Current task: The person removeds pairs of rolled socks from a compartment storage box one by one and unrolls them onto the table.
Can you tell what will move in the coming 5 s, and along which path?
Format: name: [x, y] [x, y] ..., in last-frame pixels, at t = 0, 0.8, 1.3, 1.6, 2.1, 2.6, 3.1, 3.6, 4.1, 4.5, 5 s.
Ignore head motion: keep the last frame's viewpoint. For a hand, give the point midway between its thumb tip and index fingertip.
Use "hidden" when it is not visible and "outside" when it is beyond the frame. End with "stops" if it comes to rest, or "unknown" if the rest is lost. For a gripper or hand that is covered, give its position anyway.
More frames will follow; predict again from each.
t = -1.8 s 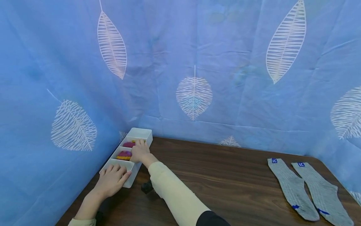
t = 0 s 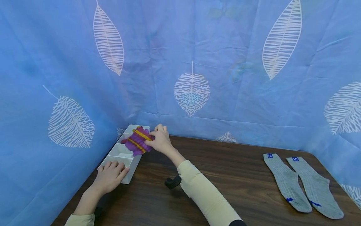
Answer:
maroon sock with purple and yellow stripes: [138, 141] [160, 143] [176, 144] [186, 144] [202, 145] [217, 146] [222, 150] [208, 157] [203, 163] stops
left hand: [131, 171] [132, 171] [132, 171] [132, 171] [132, 171] [132, 171] [132, 171] [132, 171] [136, 165] [159, 158] [191, 160]
right hand: [150, 138] [171, 140] [187, 143] [196, 144] [213, 145] [228, 146] [232, 150] [217, 161] [213, 168] [214, 166] [214, 161]

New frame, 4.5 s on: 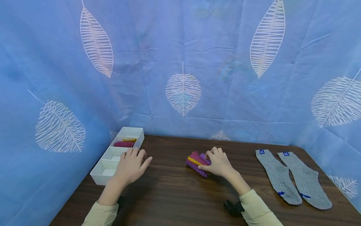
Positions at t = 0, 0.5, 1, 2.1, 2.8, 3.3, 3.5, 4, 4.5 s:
maroon sock with purple and yellow stripes: [197, 163] [198, 164] [202, 165] [201, 167] [205, 172] [208, 172] [208, 172] [206, 170] [205, 169]
left hand: [152, 159] [184, 160] [202, 164] [205, 173] [205, 172] [209, 171] [211, 168] [208, 163] [209, 159]
right hand: [207, 164] [207, 159] [212, 159] [212, 174] [211, 186] [210, 191] stops

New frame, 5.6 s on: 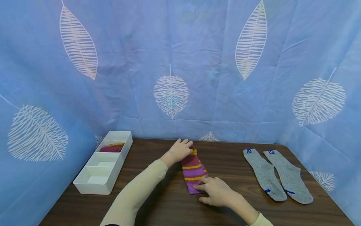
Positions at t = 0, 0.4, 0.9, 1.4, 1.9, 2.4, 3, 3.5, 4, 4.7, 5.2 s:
maroon sock with purple and yellow stripes: [193, 168] [193, 169] [191, 168] [190, 165] [188, 164] [187, 164] [189, 160] [190, 158] [192, 160] [197, 167] [210, 177]
left hand: [194, 152] [193, 151] [190, 148] [181, 146] [173, 145] [173, 144] [170, 147] [169, 156] [169, 172] [185, 199] [208, 219]
right hand: [200, 195] [201, 197] [201, 199] [201, 199] [201, 199] [202, 200] [214, 186] [223, 176] [225, 165] [223, 154] [225, 154]

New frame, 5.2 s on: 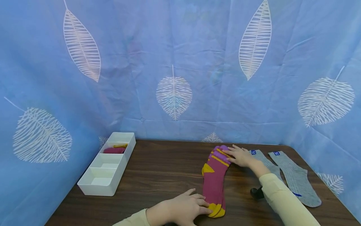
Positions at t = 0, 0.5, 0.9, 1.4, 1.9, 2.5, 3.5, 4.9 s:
maroon sock with purple and yellow stripes: [214, 179] [226, 180] [235, 179] [241, 177] [242, 176] [243, 176] [236, 171] [215, 180]
left hand: [212, 221] outside outside outside outside [260, 225] [253, 224] outside
right hand: [228, 155] [233, 154] [237, 154] [242, 152] [243, 151] [244, 150] [237, 140] [218, 152]

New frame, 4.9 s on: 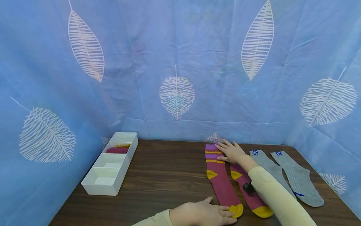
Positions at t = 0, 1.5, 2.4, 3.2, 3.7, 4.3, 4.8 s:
left hand: outside [204, 214] [159, 192] [124, 170] stops
right hand: [220, 152] [206, 149] [173, 152] [150, 157] [139, 156] [127, 148] [125, 150]

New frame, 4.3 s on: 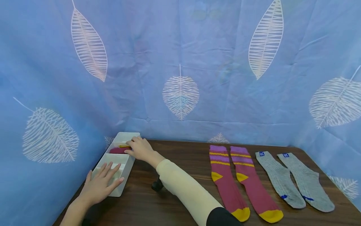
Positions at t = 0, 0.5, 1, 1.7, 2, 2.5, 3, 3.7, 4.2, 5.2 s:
rolled pair of maroon striped socks: [119, 150] [119, 150] [119, 150] [119, 150] [118, 150] [118, 147] [120, 141] [138, 143] [152, 142] [161, 151]
right hand: [130, 148] [128, 150] [131, 154] [131, 152] [130, 149] [129, 146] [132, 140] [146, 138] [160, 138] [171, 151]

